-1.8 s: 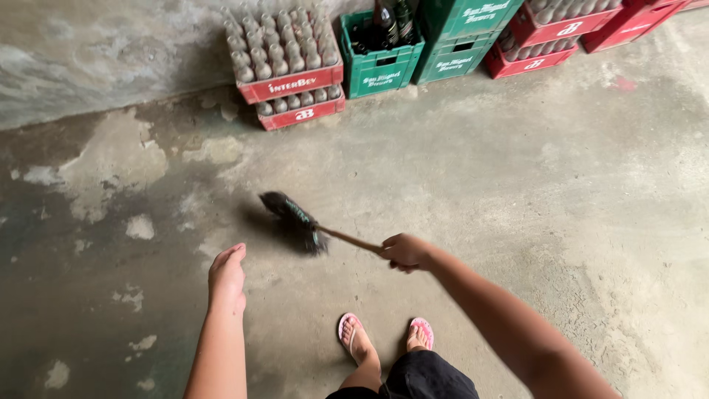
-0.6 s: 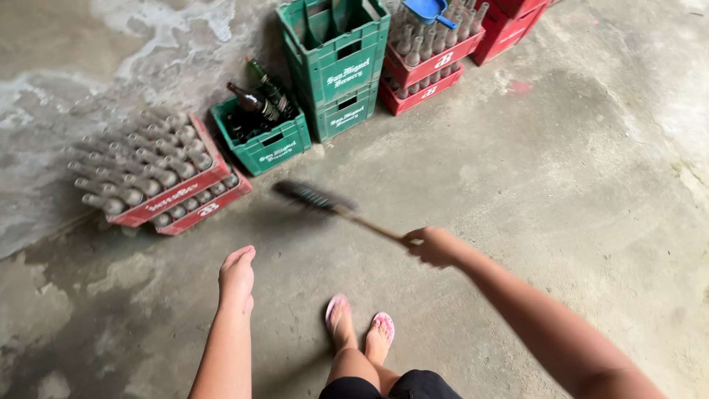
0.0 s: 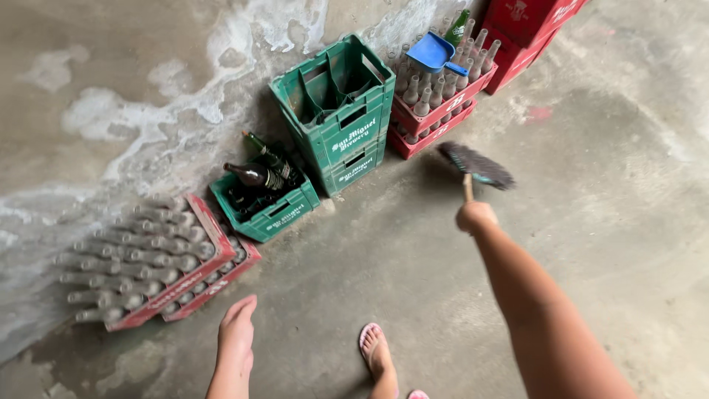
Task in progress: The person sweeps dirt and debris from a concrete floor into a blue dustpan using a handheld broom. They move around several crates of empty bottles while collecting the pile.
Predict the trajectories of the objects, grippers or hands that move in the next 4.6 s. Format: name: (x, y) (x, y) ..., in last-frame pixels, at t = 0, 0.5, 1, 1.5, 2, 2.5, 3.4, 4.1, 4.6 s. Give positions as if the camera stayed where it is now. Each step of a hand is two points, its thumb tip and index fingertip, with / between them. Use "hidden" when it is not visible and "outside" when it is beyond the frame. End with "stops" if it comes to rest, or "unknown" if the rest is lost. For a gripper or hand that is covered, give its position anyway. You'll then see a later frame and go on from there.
broom with wooden handle and dark bristles: (469, 175) (323, 246) (470, 142) (521, 94) (503, 89) (495, 114) (443, 144) (425, 130) (425, 142)
blue plastic dustpan: (432, 53) (432, 53) (432, 53) (432, 53) (427, 54) (415, 85) (322, 235) (357, 257) (366, 262)
left hand: (250, 303)/(252, 297) (276, 258)/(278, 254) (356, 177)/(355, 175) (445, 106)/(433, 102) (468, 72)/(453, 73) (413, 108)/(412, 109) (333, 239)/(330, 240) (367, 267)/(363, 266) (377, 273)/(372, 271)
right hand: (466, 219)/(469, 220) (397, 281)/(393, 276) (529, 196)/(522, 191) (531, 145)/(535, 138) (511, 124)/(511, 129) (503, 174)/(503, 168) (508, 151)/(509, 159) (479, 162)/(475, 169) (477, 173)/(469, 176)

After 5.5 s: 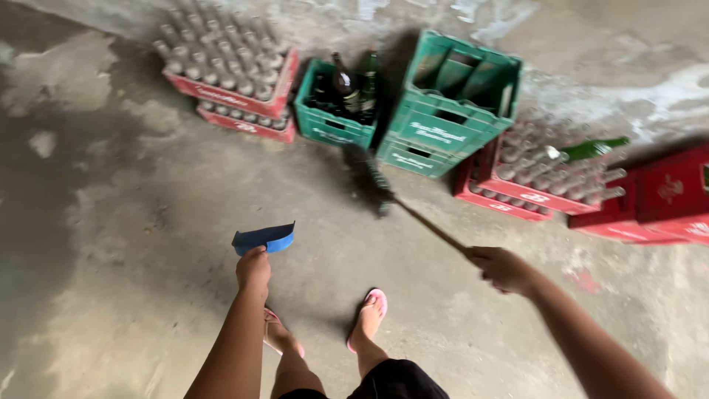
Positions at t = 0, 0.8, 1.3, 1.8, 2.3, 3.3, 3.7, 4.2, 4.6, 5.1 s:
broom with wooden handle and dark bristles: (388, 195) (211, 169) (312, 206) (149, 162) (242, 195) (388, 246) (311, 203) (160, 152) (220, 177) outside
blue plastic dustpan: (264, 239) (97, 275) (57, 292) (14, 294) outside (50, 219) (42, 208) (19, 201) outside outside
left hand: (263, 253)/(264, 247) (114, 289)/(119, 284) (80, 305)/(87, 298) (48, 304)/(52, 297) (19, 301)/(29, 299) (60, 237)/(64, 231) (50, 231)/(57, 225) (30, 223)/(36, 216) outside outside
right hand: (474, 266)/(463, 255) (269, 197)/(276, 211) (316, 227)/(323, 225) (234, 194)/(239, 195) (251, 222)/(260, 224) (375, 297)/(380, 304) (292, 245)/(301, 243) (207, 222)/(212, 214) (195, 229)/(205, 223) (26, 199)/(39, 197)

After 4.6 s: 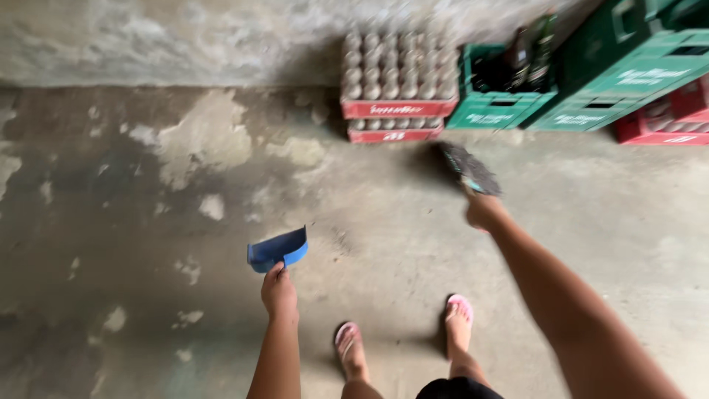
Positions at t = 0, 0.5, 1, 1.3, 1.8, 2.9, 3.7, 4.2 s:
broom with wooden handle and dark bristles: (469, 182) (286, 210) (401, 227) (326, 264) (424, 256) (325, 295) (285, 262) (276, 262)
blue plastic dustpan: (278, 250) (233, 265) (236, 290) (248, 311) (221, 332) (117, 355) (119, 323) (56, 306)
left hand: (284, 271)/(283, 264) (238, 283)/(239, 277) (240, 305)/(244, 299) (248, 324)/(254, 318) (223, 350)/(228, 341) (107, 374)/(116, 365) (113, 346)/(121, 333) (48, 329)/(59, 319)
right hand: (463, 239)/(463, 231) (348, 248)/(347, 245) (410, 274)/(421, 273) (387, 305)/(387, 305) (462, 318)/(464, 321) (341, 364)/(346, 363) (334, 325)/(343, 329) (280, 296)/(287, 301)

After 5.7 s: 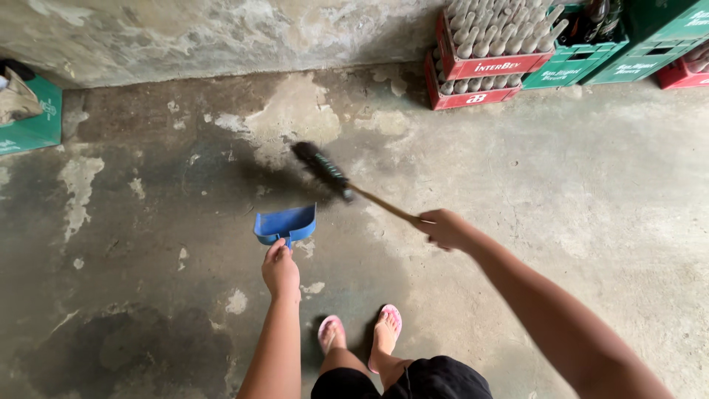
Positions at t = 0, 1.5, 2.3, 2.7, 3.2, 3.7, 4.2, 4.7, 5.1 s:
broom with wooden handle and dark bristles: (343, 184) (377, 248) (283, 187) (330, 195) (249, 171) (247, 206) (175, 216) (288, 298) (127, 247)
blue plastic dustpan: (285, 225) (159, 244) (157, 237) (145, 235) (147, 228) (107, 261) (106, 268) (114, 260) (93, 260)
left hand: (282, 248)/(282, 240) (149, 261)/(157, 255) (148, 258)/(155, 250) (141, 259)/(147, 251) (146, 248)/(150, 242) (93, 279)/(101, 272) (94, 282)/(102, 276) (105, 278)/(114, 270) (90, 276)/(97, 269)
right hand: (420, 230)/(414, 226) (383, 302)/(391, 310) (334, 254)/(335, 248) (321, 247)/(327, 246) (313, 219)/(314, 216) (245, 250)/(252, 249) (221, 290)/(230, 282) (275, 353)/(281, 356) (175, 318)/(186, 315)

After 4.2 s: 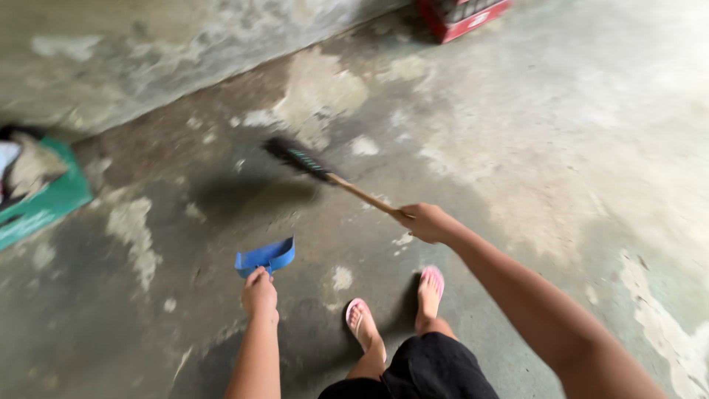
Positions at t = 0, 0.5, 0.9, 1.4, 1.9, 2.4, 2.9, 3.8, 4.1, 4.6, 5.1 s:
broom with wooden handle and dark bristles: (327, 176) (436, 224) (311, 210) (392, 111) (300, 151) (375, 61) (290, 102) (398, 17) (334, 14) outside (253, 58)
blue plastic dustpan: (266, 258) (277, 244) (262, 248) (236, 214) (248, 153) (232, 162) (219, 133) (249, 59) (252, 52) (232, 83) (215, 114)
left hand: (264, 273)/(264, 268) (280, 261)/(278, 255) (269, 262)/(265, 258) (245, 234)/(241, 229) (259, 174)/(255, 170) (246, 180)/(239, 178) (231, 151)/(226, 148) (258, 75)/(254, 77) (262, 67)/(257, 69) (247, 97)/(242, 100) (233, 126)/(226, 128)
right hand: (402, 222)/(400, 217) (448, 273)/(453, 275) (389, 252)/(387, 252) (423, 150)/(427, 153) (367, 156)/(370, 162) (417, 102)/(420, 99) (351, 110)/(357, 121) (404, 48)/(407, 53) (392, 29)/(391, 37) (389, 8)/(394, 12) (309, 58)/(312, 66)

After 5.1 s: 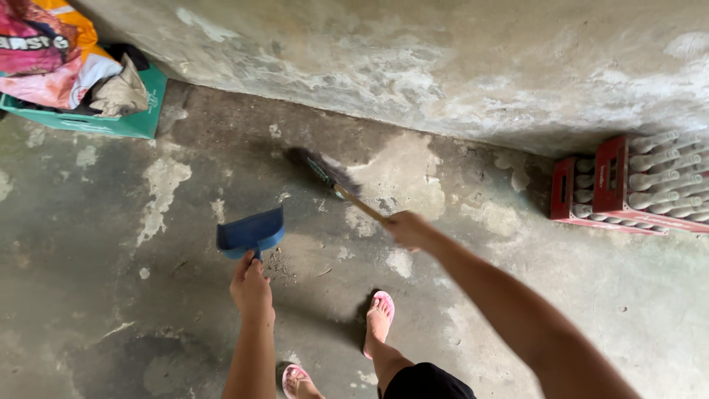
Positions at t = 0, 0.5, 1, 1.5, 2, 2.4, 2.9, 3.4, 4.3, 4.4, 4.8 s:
broom with wooden handle and dark bristles: (335, 185) (386, 184) (205, 280) (361, 287) (260, 347) (357, 313) (202, 359) (206, 347) (99, 359) (132, 337) (236, 288)
blue plastic dustpan: (251, 234) (173, 290) (114, 349) (112, 360) outside outside outside outside outside outside outside
left hand: (256, 262)/(253, 252) (174, 322)/(175, 308) (118, 381)/(122, 364) (116, 394)/(120, 375) outside outside outside outside outside outside outside
right hand: (384, 227)/(384, 227) (397, 228)/(408, 231) (269, 319)/(274, 318) (379, 337)/(388, 335) (338, 387)/(343, 378) (394, 355)/(400, 358) (222, 395)/(228, 389) outside outside/(193, 383) (206, 389)/(219, 370) (259, 329)/(266, 341)

